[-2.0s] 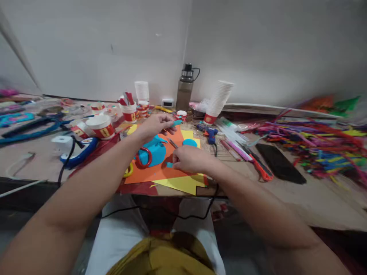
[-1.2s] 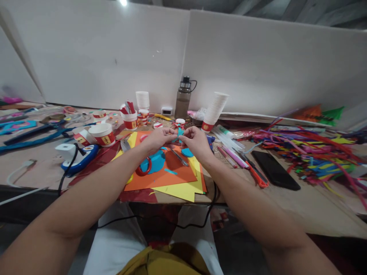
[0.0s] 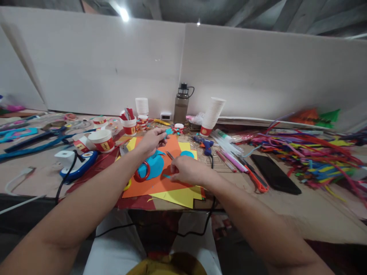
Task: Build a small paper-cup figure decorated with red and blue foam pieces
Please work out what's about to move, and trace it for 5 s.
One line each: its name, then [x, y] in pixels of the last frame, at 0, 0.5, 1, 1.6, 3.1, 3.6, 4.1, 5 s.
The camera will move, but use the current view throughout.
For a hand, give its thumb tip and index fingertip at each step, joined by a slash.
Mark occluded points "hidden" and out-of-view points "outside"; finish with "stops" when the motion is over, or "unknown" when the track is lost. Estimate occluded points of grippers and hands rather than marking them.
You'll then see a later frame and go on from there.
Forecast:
bunch of blue foam scraps: [169, 131] [171, 133] [172, 134] [176, 136] [105, 119] hidden hidden hidden
left hand: [168, 134]/[169, 134] [173, 135]/[171, 134] [172, 136]/[171, 135] [177, 137]/[175, 136] [165, 128]/[170, 131] [163, 125]/[166, 134] [152, 120]/[157, 124] [153, 137]/[152, 139]
right hand: [172, 180]/[175, 178] [174, 179]/[174, 182] [175, 180]/[174, 183] [179, 138]/[184, 138] [105, 123]/[108, 125] [101, 136]/[104, 135] [153, 133]/[150, 133] [167, 162]/[165, 162]

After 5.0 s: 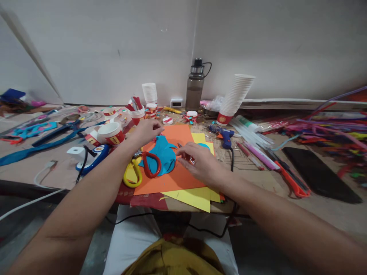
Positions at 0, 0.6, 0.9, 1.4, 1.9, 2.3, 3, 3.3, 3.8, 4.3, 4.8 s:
scissors with red and yellow handles: [140, 163] [140, 163] [130, 166] [133, 163] [178, 145] [185, 170] [175, 171] stops
red foam circle: hidden [152, 138] [152, 138] [152, 138] [152, 138] [153, 138] [153, 118] [174, 124] [184, 126] [179, 126] [179, 130]
left hand: [163, 129]/[161, 132] [154, 116]/[154, 120] [151, 111]/[152, 116] [127, 96]/[130, 102] [151, 115]/[153, 117] [155, 133]/[152, 135] [148, 114]/[147, 112] [170, 120]/[170, 116] [181, 123]/[180, 128] [174, 122]/[172, 128] [177, 128]/[172, 132]
right hand: [179, 159]/[177, 159] [142, 177]/[148, 161] [134, 174]/[140, 161] [137, 174]/[144, 157] [183, 159]/[178, 143] [198, 181]/[185, 161] [178, 179]/[174, 166] [180, 137]/[187, 122] [196, 133]/[196, 131] [201, 151]/[201, 148] [208, 129]/[206, 134]

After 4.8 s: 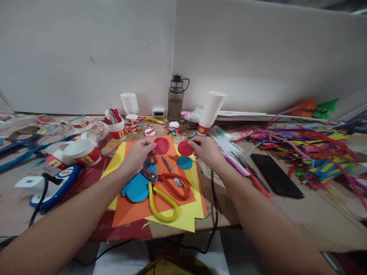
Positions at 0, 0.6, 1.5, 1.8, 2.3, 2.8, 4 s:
red foam circle: [161, 146] [166, 146] [169, 149] [169, 145] [169, 147] [154, 148] [152, 150]
red foam circle: [185, 148] [174, 149] [173, 152] [169, 151] [173, 147] [174, 147] [143, 134]
left hand: [158, 143]/[154, 147] [168, 148]/[169, 149] [169, 149]/[173, 146] [165, 145]/[169, 144] [169, 147]/[172, 142] [154, 145]/[154, 142] [145, 130]/[143, 129]
right hand: [189, 142]/[188, 146] [177, 147]/[180, 146] [176, 145]/[182, 148] [174, 147]/[178, 144] [174, 148]/[180, 147] [176, 147]/[180, 148] [166, 197]/[157, 182]

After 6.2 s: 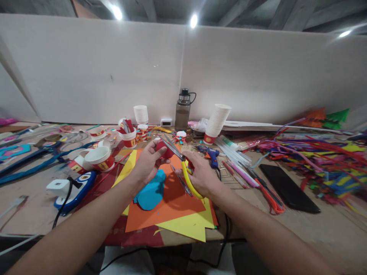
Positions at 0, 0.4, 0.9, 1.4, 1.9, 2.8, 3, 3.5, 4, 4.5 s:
red foam circle: [163, 150] [163, 150] [163, 152] [164, 152] [165, 155] stops
left hand: [168, 147]/[164, 143] [168, 146]/[167, 145] [172, 150]/[169, 150] [171, 149]/[169, 149] [172, 151]/[172, 153] [172, 151]/[173, 153] [174, 153]/[173, 155] [174, 154]/[175, 154] [175, 156]/[173, 156] [172, 153]/[174, 154]
right hand: [175, 170]/[179, 158] [176, 170]/[180, 158] [177, 170]/[180, 158] [178, 171]/[181, 160] [178, 173]/[181, 160] [181, 174]/[184, 161] [181, 174]/[184, 162] [182, 174]/[184, 164] [181, 176]/[184, 162] [183, 175]/[186, 161]

